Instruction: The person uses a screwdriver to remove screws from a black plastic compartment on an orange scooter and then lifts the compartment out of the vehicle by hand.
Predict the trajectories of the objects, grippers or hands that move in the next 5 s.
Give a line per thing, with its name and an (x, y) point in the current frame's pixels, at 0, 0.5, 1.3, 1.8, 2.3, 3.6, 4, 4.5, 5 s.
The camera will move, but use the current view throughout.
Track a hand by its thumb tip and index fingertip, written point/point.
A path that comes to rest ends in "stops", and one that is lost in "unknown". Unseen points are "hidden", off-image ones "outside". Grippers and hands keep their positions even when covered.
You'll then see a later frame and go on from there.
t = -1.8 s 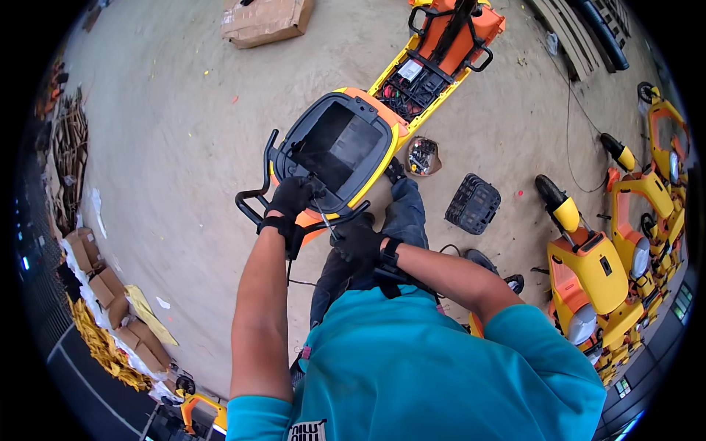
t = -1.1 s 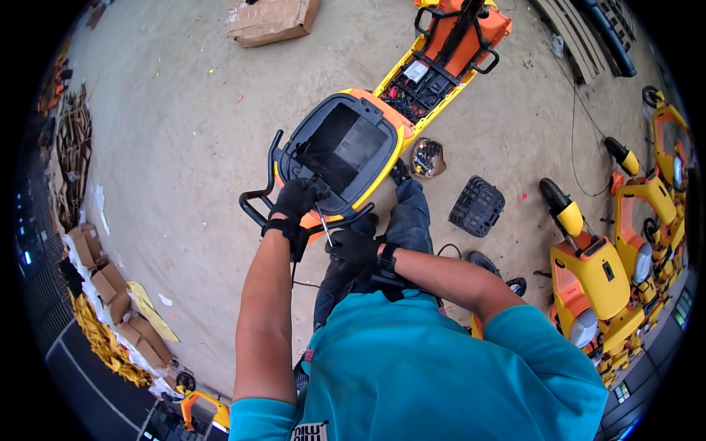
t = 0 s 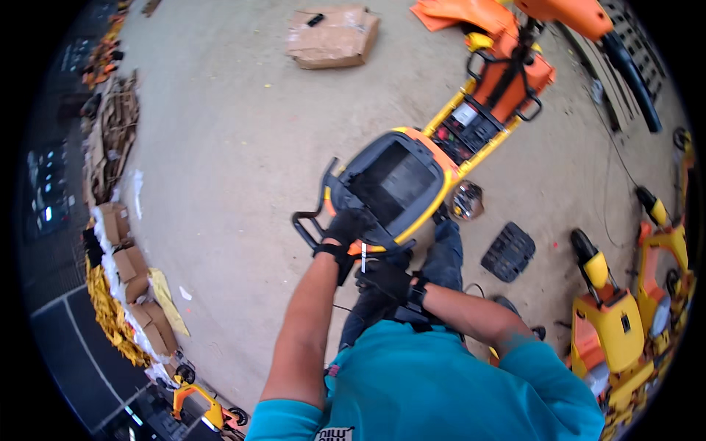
screwdriver: (363, 262) (369, 257) (378, 255) (383, 259) (374, 260) hidden (382, 259) hidden hidden
left hand: (367, 224)/(372, 224) (371, 221)/(369, 222) (372, 222)/(365, 222) (368, 223)/(364, 224) (365, 226)/(363, 225) (374, 223)/(373, 225) (373, 226)/(373, 228) (376, 225)/(375, 228) (381, 218)/(382, 219)
right hand: (362, 278)/(357, 276) (368, 273)/(362, 273) (380, 266)/(375, 270) (382, 261)/(379, 268) (382, 267)/(378, 267) (387, 266)/(384, 273) (388, 276)/(383, 273) (388, 267)/(384, 274) (393, 269)/(394, 270)

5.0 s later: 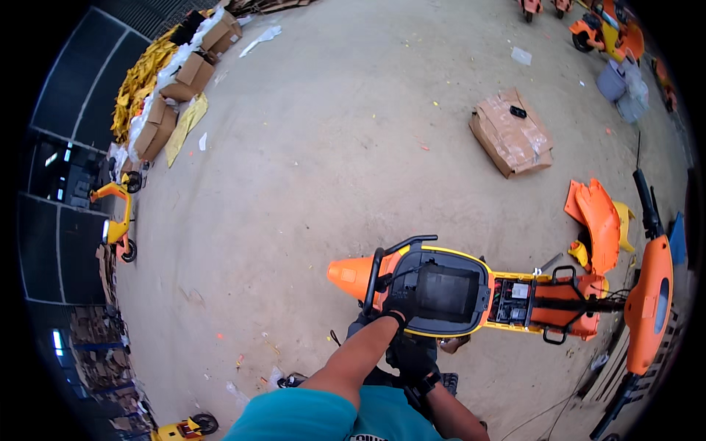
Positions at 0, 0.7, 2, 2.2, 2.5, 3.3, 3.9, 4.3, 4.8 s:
left hand: (413, 300)/(412, 300) (415, 300)/(412, 300) (412, 304)/(410, 300) (415, 303)/(413, 300) (410, 304)/(408, 302) (399, 308)/(393, 309) (404, 309)/(409, 302) (396, 309)/(399, 303) (404, 307)/(397, 305)
right hand: (391, 347)/(389, 348) (382, 364)/(391, 333) (383, 345)/(388, 331) (384, 341)/(389, 326) (389, 337)/(384, 331) (413, 323)/(413, 331) (426, 301)/(426, 295) (435, 304)/(437, 299) (430, 316)/(430, 314)

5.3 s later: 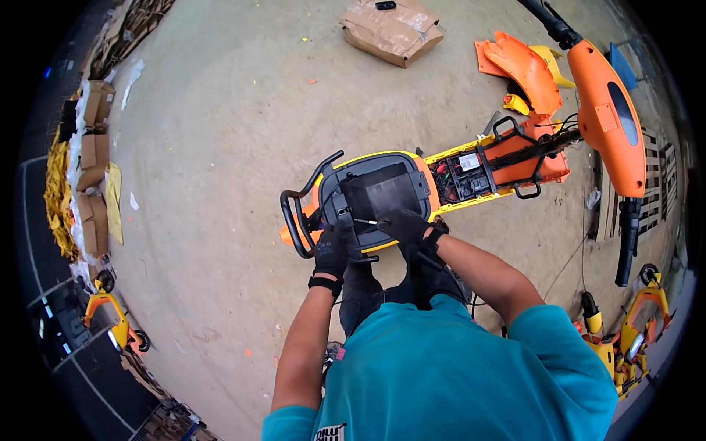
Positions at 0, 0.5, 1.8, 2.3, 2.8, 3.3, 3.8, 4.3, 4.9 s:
screwdriver: (372, 223) (387, 222) (412, 220) (419, 219) (426, 219) stops
right hand: (380, 228)/(385, 226) (393, 228)/(395, 225) (418, 226)/(420, 225) (423, 224)/(427, 227) (429, 224)/(432, 225) stops

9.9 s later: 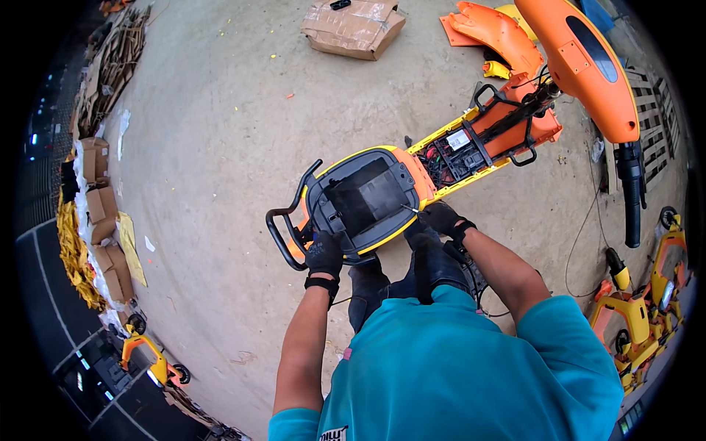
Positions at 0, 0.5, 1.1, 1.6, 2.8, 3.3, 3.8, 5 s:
screwdriver: (415, 211) (415, 211) (414, 210) (413, 210) (415, 213) (367, 220) (345, 226) (377, 207)
small black hand tool: hidden hidden hidden hidden hidden (322, 328) (336, 351) hidden
left hand: (336, 240)/(330, 236) (336, 239)/(329, 236) (335, 243)/(331, 240) (336, 240)/(332, 240) (338, 257)/(333, 261) (321, 333)/(321, 338) (341, 361)/(336, 355) (336, 272)/(333, 268)
right hand: (419, 215)/(426, 216) (418, 216)/(424, 217) (417, 215)/(423, 217) (418, 215)/(423, 217) (421, 218)/(421, 217) (373, 233)/(371, 221) (350, 236)/(346, 225) (376, 213)/(380, 207)

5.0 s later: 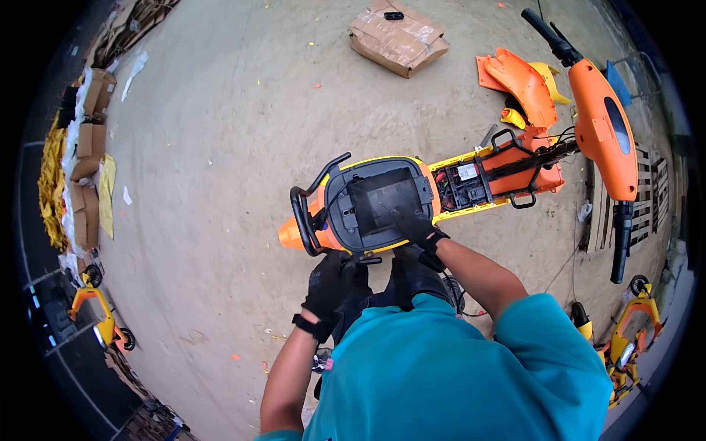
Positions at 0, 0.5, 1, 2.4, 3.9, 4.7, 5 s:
screwdriver: (392, 213) (348, 192) (355, 197) (346, 169) (381, 224) (346, 212) (340, 213)
small black hand tool: hidden (346, 272) (331, 287) hidden hidden hidden hidden
black cable with blue connector: (342, 189) hidden hidden (361, 142) (358, 153) stops
left hand: (349, 265)/(346, 261) (346, 274)/(341, 273) (330, 288)/(329, 287) (347, 215)/(342, 213) (333, 198)/(329, 196) (331, 200)/(338, 186) (329, 196)/(335, 190)
right hand: (390, 218)/(393, 214) (341, 196)/(343, 203) (349, 200)/(353, 211) (351, 156)/(349, 169) (389, 231)/(380, 227) (348, 218)/(346, 213) (343, 220)/(340, 214)

